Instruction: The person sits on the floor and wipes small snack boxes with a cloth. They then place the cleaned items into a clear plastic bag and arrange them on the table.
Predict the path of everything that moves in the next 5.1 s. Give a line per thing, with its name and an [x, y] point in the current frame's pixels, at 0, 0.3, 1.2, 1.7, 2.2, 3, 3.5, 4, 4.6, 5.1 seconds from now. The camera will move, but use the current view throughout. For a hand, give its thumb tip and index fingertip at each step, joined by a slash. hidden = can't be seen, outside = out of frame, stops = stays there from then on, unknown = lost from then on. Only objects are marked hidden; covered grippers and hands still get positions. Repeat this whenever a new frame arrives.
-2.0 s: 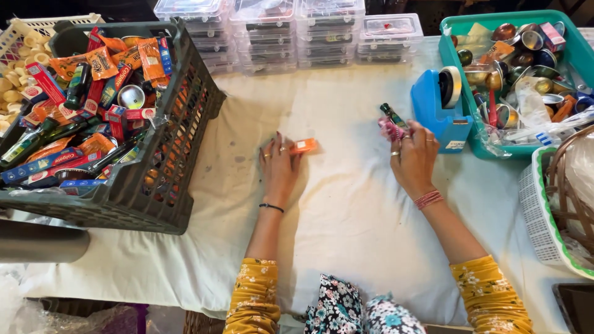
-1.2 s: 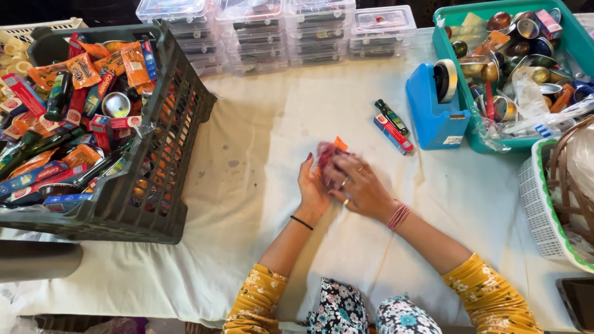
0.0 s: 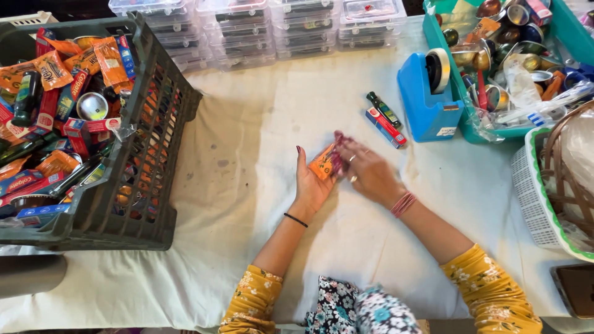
small orange packet: [324, 162] [335, 148] [325, 161] [319, 168] [330, 167] [327, 161] [326, 160] [358, 173] [328, 149] [327, 148]
red patterned cloth: [342, 151] [328, 157] [336, 149] [341, 141] [339, 137] [338, 139] [350, 153] [361, 140] [353, 145] [348, 157]
left hand: [297, 147]/[333, 143] [298, 146]/[333, 147] [289, 146]/[329, 149] [291, 146]/[329, 146] [317, 150]/[332, 148] [335, 161]/[339, 146] [340, 160]/[335, 152] [354, 173]/[352, 160] [326, 154]/[320, 144] [326, 153]/[319, 147]
right hand: [345, 171]/[337, 148] [336, 179]/[325, 164] [333, 178]/[323, 159] [336, 170]/[327, 152] [345, 158]/[341, 137] [347, 153]/[343, 133] [350, 148]/[348, 146] [372, 134]/[365, 134] [369, 140]/[360, 136] [353, 146]/[349, 145]

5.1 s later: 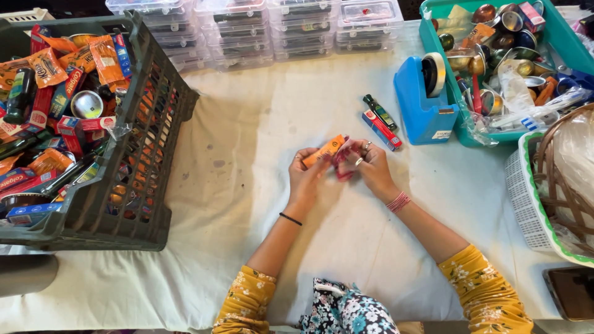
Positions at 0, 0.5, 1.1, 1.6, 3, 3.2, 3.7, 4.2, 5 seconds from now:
small orange packet: [324, 151] [328, 165] [325, 153] [306, 162] [307, 155] [315, 151] [311, 149] [310, 153] [302, 155]
red patterned cloth: [345, 161] [348, 155] [353, 150] [315, 159] [376, 170] stops
small dark green bottle: [380, 112] [380, 112] [380, 112] [380, 112] [372, 108] [344, 122] [328, 148] stops
red and blue toothpaste box: [381, 130] [381, 130] [381, 130] [381, 130] [371, 124] [337, 143] [333, 162] stops
left hand: [323, 157]/[316, 151] [339, 167]/[330, 153] [334, 166]/[322, 143] [293, 150]/[319, 147] [313, 162]/[293, 139] [328, 162]/[306, 138] [339, 167]/[334, 146] stops
right hand: [349, 150]/[346, 149] [353, 144]/[347, 146] [359, 143]/[352, 144] [329, 188]/[319, 161] [371, 135]/[379, 112] [347, 152]/[341, 141] [504, 168]/[539, 129] outside [548, 108]/[541, 108]

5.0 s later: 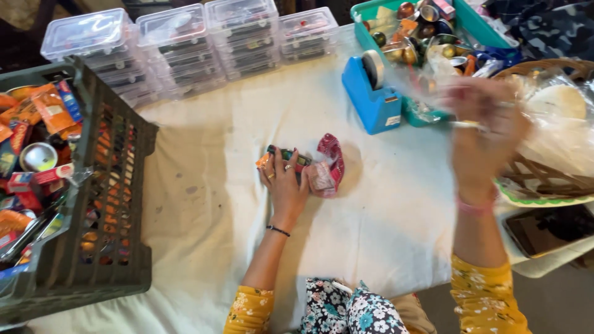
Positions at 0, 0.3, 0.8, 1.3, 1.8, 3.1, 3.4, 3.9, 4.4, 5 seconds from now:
small orange packet: [265, 163] [276, 166] stops
small dark green bottle: [289, 156] [282, 150] [282, 150] [282, 150] [282, 150] [286, 149] [292, 145] [305, 129] [323, 106] [308, 123]
clear plastic bag: [422, 91] [283, 132] [289, 180] [252, 150] [264, 153] [272, 162] [277, 165] [277, 170] [297, 173] [299, 179]
left hand: [304, 170]/[295, 152] [295, 164]/[283, 148] [237, 158]/[267, 154] [236, 157]/[244, 141] [241, 156]/[245, 141] [263, 163]/[267, 154] [277, 166]/[280, 153] [272, 163]/[281, 160] [282, 164]/[282, 162] [286, 165]/[290, 167]
right hand: [465, 87]/[459, 87] [321, 108]/[317, 103] [304, 145]/[298, 144] [292, 158]/[284, 147] [291, 160]/[291, 133] [293, 158]/[294, 146] [299, 155]/[300, 146] [307, 138]/[312, 135] [333, 103]/[317, 113] [309, 122]/[309, 107]

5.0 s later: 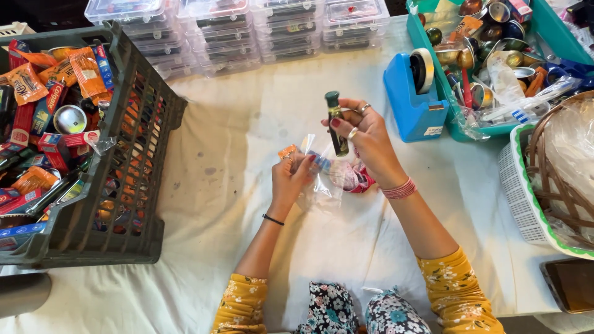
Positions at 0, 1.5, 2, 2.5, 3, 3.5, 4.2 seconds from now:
small dark green bottle: [337, 124] [330, 142] [315, 164] [316, 161] [301, 144] [303, 158] [258, 146]
clear plastic bag: [321, 176] [332, 193] [332, 178] [336, 170] [325, 152] [326, 172] [282, 129]
left hand: [310, 159]/[313, 161] [323, 168]/[330, 167] [325, 164]/[333, 164] [316, 186]/[313, 169] [300, 161]/[278, 129] [295, 165]/[302, 162] [270, 147]/[273, 142]
right hand: [340, 118]/[343, 103] [330, 137]/[348, 112] [331, 132]/[335, 137] [331, 135]/[334, 139] [338, 132]/[334, 127] [350, 144]/[327, 135] [322, 168]/[325, 147]

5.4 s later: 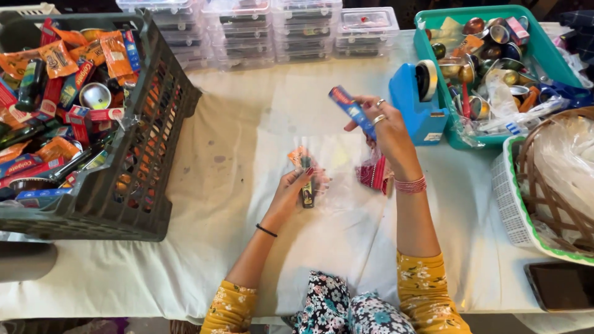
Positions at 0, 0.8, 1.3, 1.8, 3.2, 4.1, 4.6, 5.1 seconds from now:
small dark green bottle: [306, 183] [302, 183] [302, 183] [305, 184] [309, 187] [308, 188] [307, 187] [263, 167]
red and blue toothpaste box: [353, 112] [355, 98] [350, 106] [333, 122] [329, 154] [327, 159] [320, 179] [272, 158]
clear plastic bag: [329, 172] [321, 170] [321, 171] [329, 177] [333, 190] [334, 191] [331, 186] [277, 149]
left hand: [309, 172]/[319, 173] [303, 170]/[316, 167] [304, 171]/[316, 169] [308, 173]/[319, 169] [317, 180]/[323, 174] [322, 188]/[323, 179] [320, 186]/[323, 180] [276, 160]/[279, 153]
right hand: [373, 102]/[360, 95] [361, 113]/[359, 95] [351, 117]/[351, 100] [340, 131]/[334, 120] [337, 145]/[333, 127] [339, 145]/[335, 131] [331, 149]/[331, 146] [332, 126]/[332, 113]

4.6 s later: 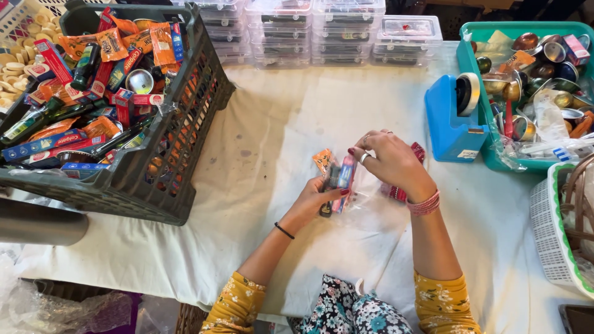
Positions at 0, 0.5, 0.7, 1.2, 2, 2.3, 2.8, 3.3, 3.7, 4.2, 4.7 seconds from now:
small orange packet: [326, 162] [326, 162] [326, 162] [343, 152] [405, 115] [412, 117] [417, 119] [376, 123] [380, 133] [376, 146] [368, 161]
small dark green bottle: [329, 191] [288, 167] [266, 160] [278, 167] [327, 190] [328, 191] stops
red and blue toothpaste box: [344, 184] [298, 160] [272, 153] [284, 158] [339, 186] [340, 187] [342, 187] stops
clear plastic bag: [355, 193] [304, 151] [282, 144] [292, 149] [351, 182] [352, 183] [354, 184] [355, 186] [358, 189] stops
left hand: [344, 192]/[346, 186] [302, 162]/[305, 155] [272, 153]/[274, 147] [280, 157]/[283, 150] [338, 187]/[341, 178] [339, 187]/[343, 178] [343, 187]/[344, 180] stops
right hand: [358, 155]/[358, 152] [361, 133]/[362, 120] [339, 164]/[347, 141] [350, 165]/[347, 139] [411, 125]/[401, 92] [414, 114]/[406, 97] [405, 109]/[409, 96] [375, 124]/[373, 110] [379, 125]/[374, 115] [371, 137]/[368, 127] [363, 148]/[363, 144]

